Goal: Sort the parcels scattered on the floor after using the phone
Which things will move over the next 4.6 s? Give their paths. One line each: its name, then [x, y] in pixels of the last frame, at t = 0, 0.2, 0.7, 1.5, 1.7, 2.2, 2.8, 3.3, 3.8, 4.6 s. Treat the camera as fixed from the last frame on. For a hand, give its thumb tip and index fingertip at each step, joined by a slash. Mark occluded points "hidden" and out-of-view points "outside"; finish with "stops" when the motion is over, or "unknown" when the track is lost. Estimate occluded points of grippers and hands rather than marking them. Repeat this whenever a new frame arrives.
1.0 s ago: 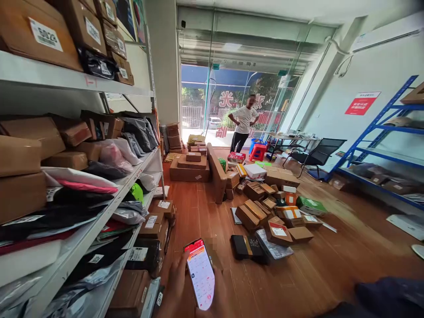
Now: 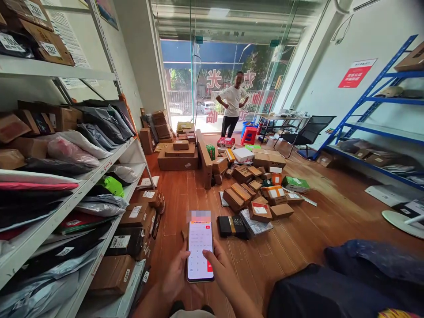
black smartphone: [200, 250] [195, 251] [178, 257] [173, 254] [173, 253] stops
left hand: [193, 249]/[195, 236] [186, 251]/[192, 236] [167, 259]/[177, 242] [162, 257]/[170, 238] [165, 253]/[171, 237] [161, 259]/[173, 236] [163, 259]/[174, 234] [164, 259]/[176, 236] [165, 259]/[178, 237] [166, 255]/[176, 236]
right hand: [203, 249]/[200, 238] [195, 251]/[196, 239] [179, 260]/[182, 244] [176, 255]/[176, 243] [172, 256]/[175, 242] [173, 256]/[177, 241] [174, 259]/[177, 242] [175, 254]/[178, 242] [182, 254]/[182, 243] [174, 254]/[180, 241]

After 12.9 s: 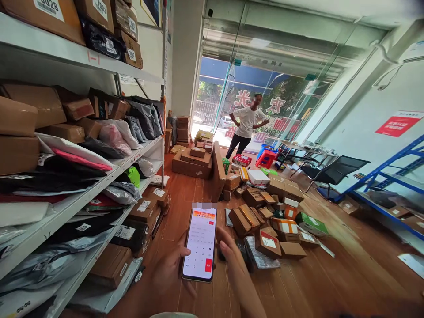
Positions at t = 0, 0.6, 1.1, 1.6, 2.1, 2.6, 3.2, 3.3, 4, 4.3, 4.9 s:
black smartphone: [200, 245] [203, 254] [204, 256] [208, 263] [208, 264] [209, 265] [206, 266] [204, 263] [205, 263] [202, 261] [203, 259]
left hand: [191, 249]/[197, 225] [196, 254]/[196, 235] [195, 257]/[197, 234] [199, 272]/[202, 242] [200, 276]/[201, 244] [201, 279]/[204, 247] [196, 275]/[204, 244] [193, 271]/[204, 243] [194, 270]/[203, 244] [192, 265]/[199, 242] [193, 264]/[201, 239]
right hand: [220, 240]/[212, 227] [210, 257]/[203, 241] [206, 257]/[201, 247] [210, 239]/[216, 234] [213, 239]/[214, 235] [210, 242]/[216, 238] [215, 247]/[212, 238] [213, 257]/[209, 244] [220, 241]/[212, 249] [218, 247]/[203, 245] [214, 249]/[205, 245]

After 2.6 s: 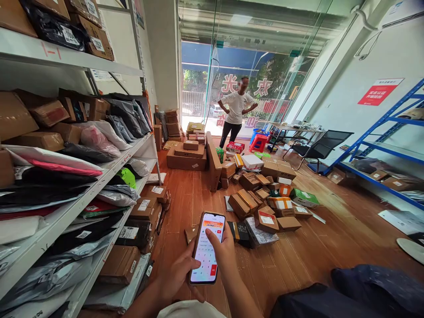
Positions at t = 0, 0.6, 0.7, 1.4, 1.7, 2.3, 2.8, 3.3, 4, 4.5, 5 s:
left hand: [200, 262]/[202, 233] [195, 259]/[201, 231] [192, 257]/[201, 230] [193, 256]/[201, 231] [191, 251]/[197, 230] [191, 250]/[199, 227] [192, 247]/[200, 225] [193, 249]/[200, 225] [191, 247]/[198, 224] [189, 243]/[199, 225] [188, 246]/[197, 228]
right hand: [205, 228]/[212, 224] [210, 232]/[208, 224] [209, 241]/[205, 230] [214, 226]/[208, 234] [213, 231]/[200, 231] [209, 233]/[202, 231] [208, 233]/[203, 230] [208, 230]/[202, 233] [211, 232]/[203, 232] [214, 231]/[202, 237] [215, 231]/[204, 235]

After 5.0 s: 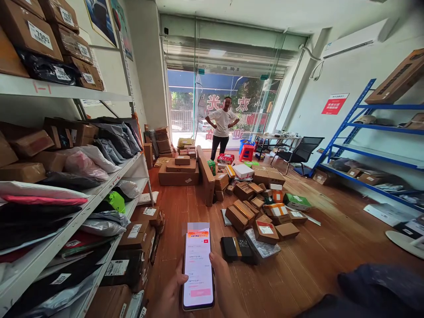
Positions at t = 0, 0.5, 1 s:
left hand: [185, 273]/[193, 249] [193, 286]/[201, 258] unknown
right hand: [210, 251]/[200, 256] [214, 237]/[209, 241] [204, 251]/[205, 241]

